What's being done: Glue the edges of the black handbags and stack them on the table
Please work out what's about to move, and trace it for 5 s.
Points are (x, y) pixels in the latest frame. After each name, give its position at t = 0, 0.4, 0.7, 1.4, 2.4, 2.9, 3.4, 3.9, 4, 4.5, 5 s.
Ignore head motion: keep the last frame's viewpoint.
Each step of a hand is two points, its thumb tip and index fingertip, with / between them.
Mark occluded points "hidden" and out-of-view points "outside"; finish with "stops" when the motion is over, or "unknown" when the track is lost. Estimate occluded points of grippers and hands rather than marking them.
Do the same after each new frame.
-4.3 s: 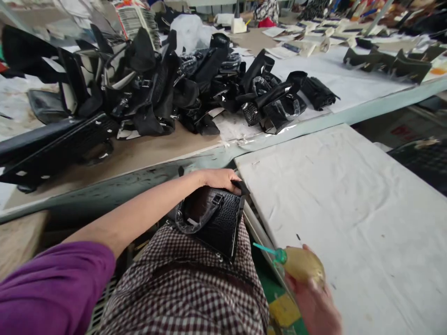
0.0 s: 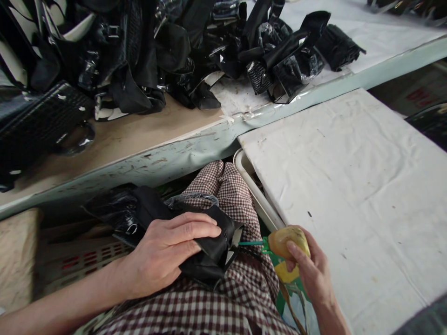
black handbag: (178, 233) (178, 235) (178, 236) (178, 236) (174, 242) stops
yellow glue bottle with green nozzle: (287, 243) (288, 239) (285, 244) (286, 242) (297, 247) (294, 253) (287, 266) (291, 251) (292, 259) (288, 253) (288, 256)
left hand: (194, 241)/(220, 247) (195, 240)/(219, 242) (194, 244)/(214, 250) (194, 246)/(209, 256) (189, 256)/(210, 249) (189, 261)/(211, 252) (190, 259)/(215, 251) (191, 260)/(213, 255) (192, 261)/(213, 257) (191, 259)/(213, 253) (192, 258)/(215, 252)
right hand: (289, 242)/(289, 230) (289, 240)/(295, 226) (286, 245)/(289, 227) (286, 244)/(289, 226) (299, 247)/(298, 232) (295, 253)/(295, 235) (290, 267)/(284, 244) (289, 253)/(294, 234) (291, 261)/(293, 239) (288, 253)/(290, 237) (289, 257)/(286, 240)

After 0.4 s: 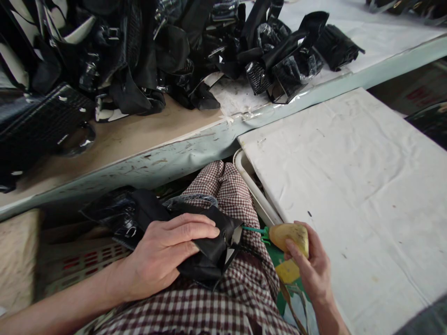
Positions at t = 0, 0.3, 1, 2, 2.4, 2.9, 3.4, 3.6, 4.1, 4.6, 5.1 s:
black handbag: (178, 234) (178, 236) (178, 236) (174, 241) stops
yellow glue bottle with green nozzle: (288, 238) (285, 243) (286, 242) (297, 246) (294, 253) (287, 266) (290, 250) (292, 259) (288, 253) (288, 256) (289, 262)
left hand: (195, 240)/(218, 242) (194, 243)/(213, 250) (193, 245)/(209, 255) (189, 255)/(210, 249) (189, 261)/(211, 251) (190, 258)/(215, 251) stops
right hand: (288, 239)/(295, 226) (286, 244)/(289, 227) (286, 243)/(289, 225) (299, 246)/(297, 232) (295, 253)/(295, 235) (289, 267)/(284, 243) (288, 252)/(294, 234) (291, 261)/(293, 238) (288, 252)/(290, 237) (289, 256)/(286, 240) (291, 260)/(289, 244)

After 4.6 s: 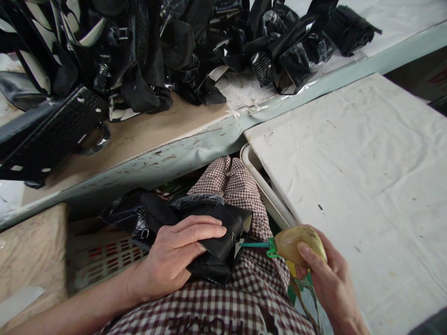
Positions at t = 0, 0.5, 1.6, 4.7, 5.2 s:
black handbag: (190, 231) (191, 231) (185, 240) (340, 106) (340, 106)
black handbag: (301, 56) (301, 56) (301, 56) (308, 40) (255, 208)
yellow glue bottle with green nozzle: (299, 246) (300, 252) (304, 263) hidden (362, 211)
left hand: (205, 243)/(228, 238) (206, 244)/(226, 239) (199, 258)/(220, 263) outside (250, 189)/(248, 187)
right hand: (300, 246)/(297, 231) (302, 249)/(299, 234) (309, 263)/(304, 244) unknown

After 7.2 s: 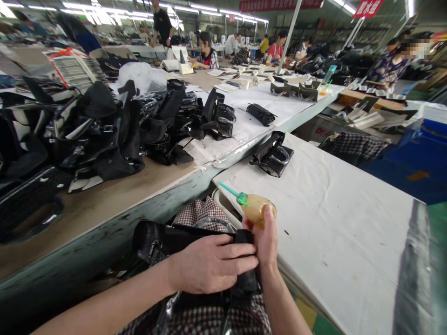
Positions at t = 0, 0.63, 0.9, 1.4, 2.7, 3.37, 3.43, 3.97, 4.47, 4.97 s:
black handbag: (199, 261) (191, 258) (197, 262) (204, 256) (206, 250) stops
yellow glue bottle with green nozzle: (258, 209) (301, 258) (307, 259) (295, 249) (288, 272) (293, 251) (291, 253) (289, 258) (295, 255) (293, 255)
left hand: (238, 273)/(260, 266) (210, 213)/(213, 214) (215, 215)/(217, 216) (222, 215)/(225, 216) (225, 215)/(227, 215) (225, 215)/(227, 216) (225, 215)/(228, 217) (225, 216)/(228, 217) (221, 216)/(224, 216) (219, 216)/(223, 215)
right hand: (267, 207)/(254, 207) (305, 258)/(300, 239) (309, 260)/(306, 239) (293, 250)/(297, 230) (290, 277)/(286, 249) (289, 252)/(294, 233) (288, 255)/(293, 235) (286, 259)/(291, 239) (294, 258)/(296, 238) (293, 256)/(295, 236)

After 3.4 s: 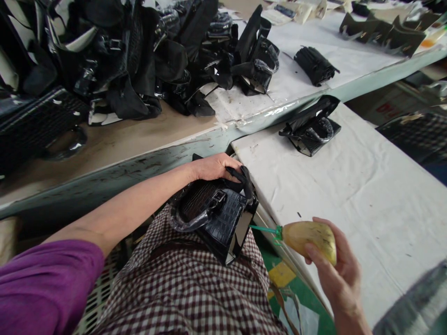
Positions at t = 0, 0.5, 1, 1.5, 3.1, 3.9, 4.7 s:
black handbag: (215, 212) (215, 213) (215, 211) (214, 212) (219, 206) (223, 215) (224, 218)
yellow glue bottle with green nozzle: (308, 241) (304, 245) (310, 243) (308, 241) (315, 253) (293, 233) (296, 241)
left hand: (242, 184)/(244, 186) (242, 184)/(244, 186) (237, 183)/(239, 184) (234, 183)/(238, 182) (225, 213)/(241, 211) (226, 229)/(246, 225) (225, 234)/(244, 230)
right hand: (306, 243)/(315, 223) (302, 246)/(311, 226) (309, 246)/(316, 226) (309, 244)/(315, 224) (316, 254)/(323, 241) (292, 238)/(299, 221) (295, 245)/(300, 226)

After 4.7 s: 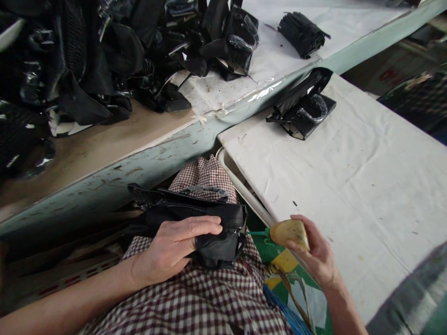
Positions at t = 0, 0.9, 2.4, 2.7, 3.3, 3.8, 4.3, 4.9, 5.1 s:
black handbag: (198, 225) (198, 226) (193, 246) stops
yellow glue bottle with green nozzle: (288, 234) (289, 231) (295, 266) (297, 273) (292, 260) (289, 255) (286, 253) (289, 253) (292, 257)
left hand: (201, 241)/(219, 237) (200, 240)/(218, 240) (191, 263)/(213, 260) (191, 261)/(217, 259) (192, 261)/(217, 260) (193, 262)/(214, 261) (192, 261)/(216, 260) stops
right hand: (287, 240)/(293, 218) (288, 236)/(295, 217) (296, 269)/(296, 245) (300, 276)/(298, 249) (293, 262)/(297, 244) (288, 260)/(298, 242) (284, 259)/(294, 239) (291, 252)/(291, 241) (293, 254)/(290, 244)

